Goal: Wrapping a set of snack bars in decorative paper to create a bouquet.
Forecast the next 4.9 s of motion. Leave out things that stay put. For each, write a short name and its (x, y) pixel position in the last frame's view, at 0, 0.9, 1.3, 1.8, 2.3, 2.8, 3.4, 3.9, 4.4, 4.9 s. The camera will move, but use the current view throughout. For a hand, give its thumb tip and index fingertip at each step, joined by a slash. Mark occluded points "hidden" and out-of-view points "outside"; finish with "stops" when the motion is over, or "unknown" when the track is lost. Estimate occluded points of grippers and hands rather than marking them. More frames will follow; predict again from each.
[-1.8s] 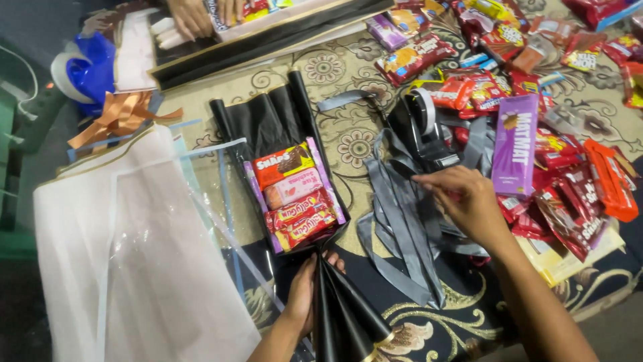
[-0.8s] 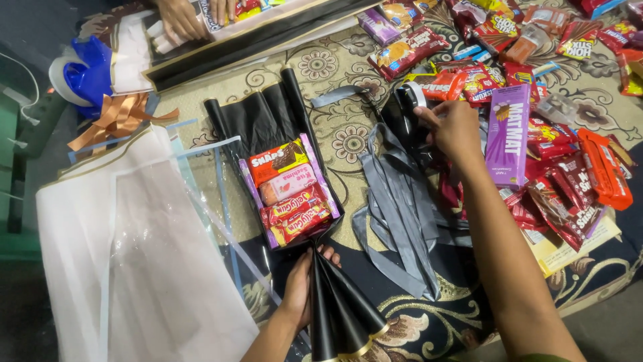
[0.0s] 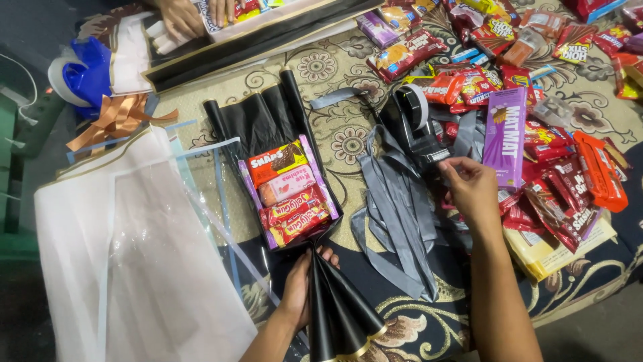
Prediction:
strip of clear tape: (439, 162) (357, 218) (292, 257) hidden hidden hidden hidden hidden hidden hidden
right hand: (439, 162)/(437, 167) (360, 220)/(356, 224) (291, 254)/(294, 255) (297, 240)/(306, 243) (301, 236)/(308, 245) (304, 255)/(296, 255) (322, 248)/(312, 232) (319, 250)/(322, 229) (321, 248)/(321, 224) (319, 243)/(325, 220)

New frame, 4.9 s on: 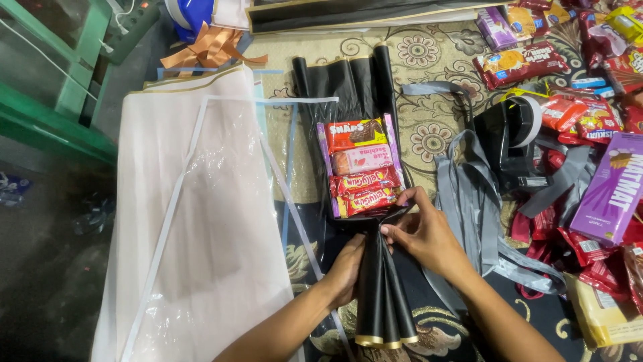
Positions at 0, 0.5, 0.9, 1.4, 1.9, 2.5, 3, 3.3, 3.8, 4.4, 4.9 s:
left hand: (373, 236)/(385, 238) (378, 234)/(392, 237) (374, 240)/(381, 244) (368, 238)/(385, 235) (370, 240)/(372, 245) (367, 242)/(373, 252) (369, 249)/(363, 243) (371, 256)/(369, 234) (375, 263)/(371, 237) (375, 265)/(360, 235) (370, 258)/(365, 226)
right hand: (383, 230)/(398, 210) (388, 233)/(398, 208) (382, 240)/(397, 209) (379, 233)/(392, 202) (392, 229)/(378, 229) (394, 229)/(381, 231) (393, 235)/(385, 230) (397, 235)/(382, 228) (395, 244)/(381, 240) (391, 235)/(393, 232) (388, 252)/(380, 225)

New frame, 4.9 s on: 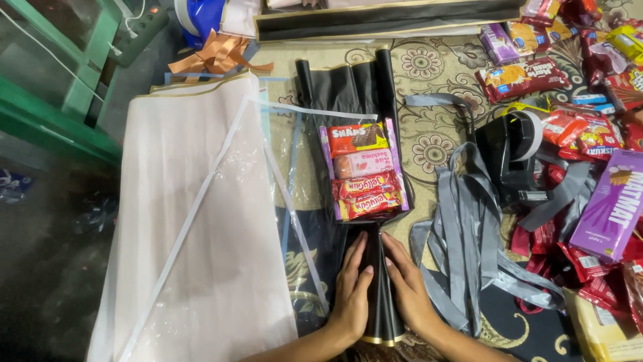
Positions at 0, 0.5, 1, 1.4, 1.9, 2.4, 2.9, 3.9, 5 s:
snack bouquet in black gold-edged paper: (367, 186) (366, 184) (367, 178) (366, 181) (363, 184) (357, 184) stops
strip of clear tape: hidden hidden hidden hidden hidden hidden hidden (526, 201) (386, 242)
left hand: (369, 265)/(365, 233) (366, 264)/(372, 231) (362, 248)/(365, 244) (362, 233)/(373, 240) (368, 229)/(383, 236) (363, 230)/(376, 240) (365, 233)/(375, 243) (361, 233)/(367, 236) (362, 232)/(364, 230)
right hand: (388, 260)/(380, 232) (373, 282)/(378, 231) (412, 282)/(389, 230) (411, 293)/(390, 237) (390, 272)/(381, 242) (475, 240)/(463, 228) (541, 173)/(541, 171) (530, 202)/(520, 207) (392, 239)/(386, 244)

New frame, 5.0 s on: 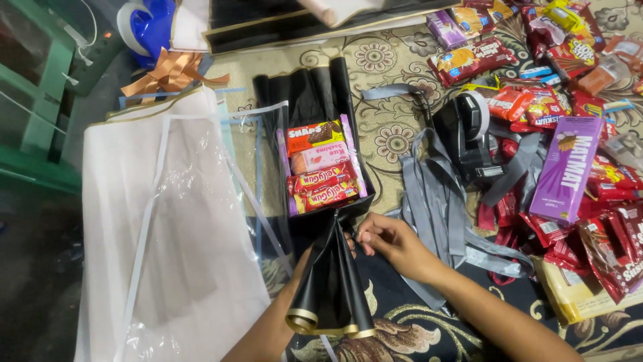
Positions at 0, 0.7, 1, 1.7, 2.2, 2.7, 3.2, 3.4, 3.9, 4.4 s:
snack bouquet in black gold-edged paper: (323, 180) (327, 180) (330, 182) (331, 184) (333, 188) (332, 185) (333, 185) stops
strip of clear tape: (357, 238) (350, 221) (354, 220) (353, 223) (358, 231) (361, 233) hidden hidden hidden hidden
left hand: (336, 232)/(339, 229) (339, 245)/(335, 240) (344, 245)/(340, 244) (332, 242)/(334, 254) (343, 253)/(344, 251) (333, 245)/(342, 250) (341, 250)/(342, 256) (349, 241)/(357, 242) (353, 244)/(361, 245) (358, 254)/(356, 242)
right hand: (362, 235)/(356, 240) (351, 231)/(349, 236) (355, 228)/(352, 239) (353, 229)/(353, 243) (358, 236)/(355, 245) (363, 241)/(363, 255) (373, 230)/(376, 218) (363, 241)/(342, 228) (361, 234)/(360, 224) (367, 229)/(365, 225)

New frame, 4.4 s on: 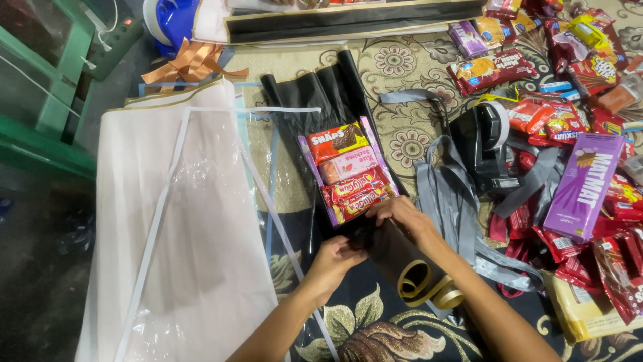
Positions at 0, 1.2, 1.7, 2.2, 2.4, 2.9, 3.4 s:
left hand: (368, 256)/(367, 243) (355, 246)/(349, 249) (362, 260)/(354, 257) (358, 247)/(349, 246) (356, 252)/(336, 241) (360, 254)/(352, 248) (353, 246)/(350, 245)
right hand: (382, 230)/(379, 226) (373, 239)/(359, 241) (378, 238)/(358, 239) (378, 244)/(380, 234) (375, 251)/(364, 243) (371, 249)/(365, 253) (376, 253)/(374, 242)

